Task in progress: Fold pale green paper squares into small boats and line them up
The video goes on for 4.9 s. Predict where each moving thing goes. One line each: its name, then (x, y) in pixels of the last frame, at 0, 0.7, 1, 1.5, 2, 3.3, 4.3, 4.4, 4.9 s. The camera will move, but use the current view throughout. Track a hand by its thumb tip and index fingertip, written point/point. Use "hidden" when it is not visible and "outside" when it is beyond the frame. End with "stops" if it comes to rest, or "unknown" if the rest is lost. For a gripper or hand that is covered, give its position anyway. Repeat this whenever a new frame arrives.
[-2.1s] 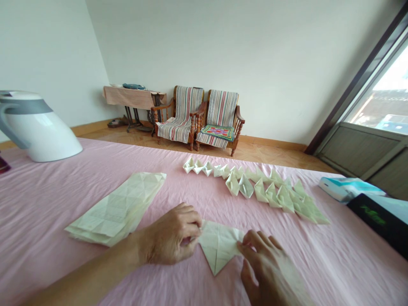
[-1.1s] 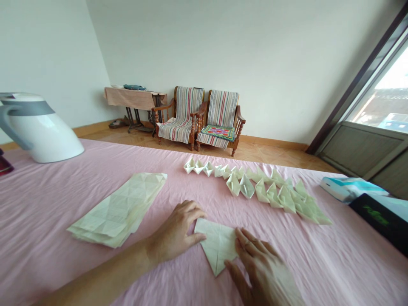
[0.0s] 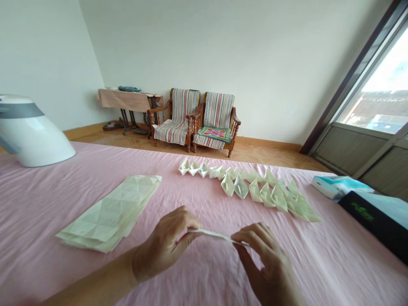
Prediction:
pale green folded paper: (215, 235) (215, 244) (216, 240) (217, 241) (219, 240) (219, 239) (220, 239) (219, 239) (218, 236)
left hand: (198, 232)/(199, 235) (204, 249)/(202, 257) (202, 246)/(200, 254) (199, 245)/(198, 252) (201, 242)/(195, 246) (196, 236)/(189, 240) (207, 256)/(227, 252) (208, 255)/(227, 252) (207, 252)/(227, 249)
right hand: (240, 241)/(234, 247) (231, 258)/(219, 255) (233, 252)/(228, 260) (238, 257)/(232, 258) (241, 251)/(244, 261) (242, 244)/(244, 254) (242, 244)/(245, 255) (243, 244)/(245, 254) (231, 266)/(219, 250)

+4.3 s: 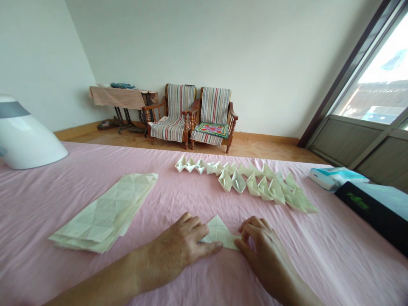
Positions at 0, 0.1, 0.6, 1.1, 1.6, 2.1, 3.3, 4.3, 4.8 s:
left hand: (205, 251)/(225, 247) (206, 250)/(225, 247) (205, 247)/(225, 244) (197, 249)/(205, 250) (193, 242)/(201, 237) (202, 243)/(203, 250) (211, 266)/(224, 245) stops
right hand: (240, 238)/(243, 248) (240, 238)/(243, 248) (229, 260)/(217, 245) (232, 257)/(229, 253) (244, 245)/(239, 239) (242, 245)/(237, 253) (242, 244)/(241, 240) (242, 237)/(235, 236) (240, 242)/(229, 237)

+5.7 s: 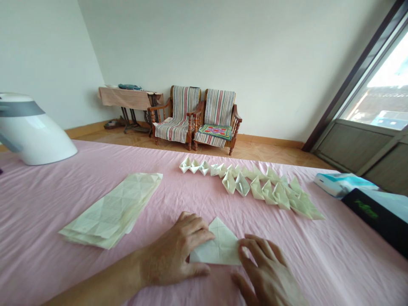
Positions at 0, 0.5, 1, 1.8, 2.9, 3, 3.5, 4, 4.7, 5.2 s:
left hand: (215, 281)/(218, 245) (197, 241)/(195, 232) (193, 250)/(194, 240) (190, 252)/(206, 242) (209, 271)/(205, 263) (206, 262)/(205, 267) (200, 253)/(197, 270) (202, 261)/(198, 271) (194, 252)/(196, 266) (194, 241)/(203, 237)
right hand: (243, 263)/(238, 249) (243, 265)/(238, 253) (245, 267)/(237, 255) (244, 265)/(239, 257) (238, 263)/(232, 242) (238, 263)/(232, 241) (233, 268)/(230, 249) (233, 267)/(221, 259) (243, 259)/(238, 262) (237, 243)/(241, 254)

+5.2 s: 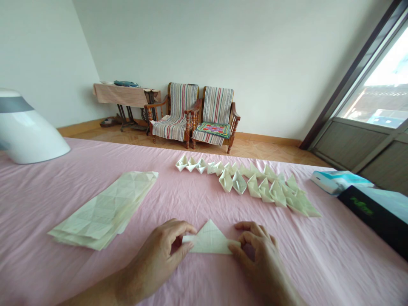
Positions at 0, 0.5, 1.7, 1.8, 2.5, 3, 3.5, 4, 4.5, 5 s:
pale green folded paper: (211, 241) (210, 240) (210, 240) (210, 240) (208, 249) (213, 250) stops
left hand: (188, 241)/(197, 236) (180, 243)/(195, 226) (189, 257)/(193, 263) (187, 255)/(195, 263) (191, 227)/(193, 234) (204, 258)/(214, 254) (210, 268)/(227, 252) (209, 268)/(233, 253) stops
right hand: (232, 242)/(236, 252) (233, 243)/(237, 239) (228, 259)/(228, 245) (228, 258)/(227, 246) (227, 240)/(221, 240) (227, 239)/(223, 243) (243, 251)/(230, 247) (234, 245)/(230, 252) (236, 243)/(232, 248) (237, 242)/(230, 251)

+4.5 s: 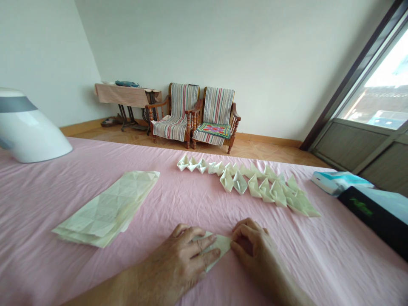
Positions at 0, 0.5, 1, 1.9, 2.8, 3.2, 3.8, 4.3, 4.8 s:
pale green folded paper: (217, 247) (216, 247) (215, 247) (209, 248) stops
left hand: (208, 266)/(235, 254) (208, 266)/(236, 252) (213, 272)/(231, 254) (186, 249)/(201, 239) (176, 231)/(195, 230) (183, 234)/(194, 232) (191, 232)/(190, 233) (190, 234)/(190, 235) (191, 232)/(191, 240)
right hand: (237, 242)/(233, 247) (238, 241)/(231, 249) (241, 261)/(224, 257) (244, 264)/(223, 253) (249, 268)/(223, 253) (244, 261)/(226, 254) (241, 260)/(226, 254) (241, 263)/(225, 253) (240, 264)/(225, 250)

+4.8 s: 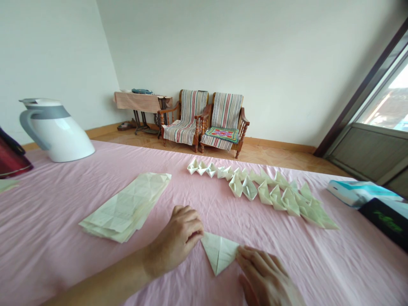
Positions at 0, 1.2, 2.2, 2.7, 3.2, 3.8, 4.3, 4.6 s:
pale green folded paper: (219, 252) (219, 251) (233, 220) (227, 232) (229, 236) (235, 242) (237, 244) (238, 245)
left hand: (201, 234)/(201, 242) (201, 240)/(201, 234) (203, 224)/(208, 215) (232, 235)/(229, 220) (227, 239)/(230, 219) (218, 236)/(231, 233) (227, 242)/(246, 237) (229, 245)/(246, 242)
right hand: (250, 271)/(234, 255) (243, 252)/(238, 254) (250, 245)/(246, 248) (233, 255)/(235, 258) (237, 243)/(243, 229) (254, 242)/(248, 226) (253, 245)/(236, 237) (254, 247)/(237, 237)

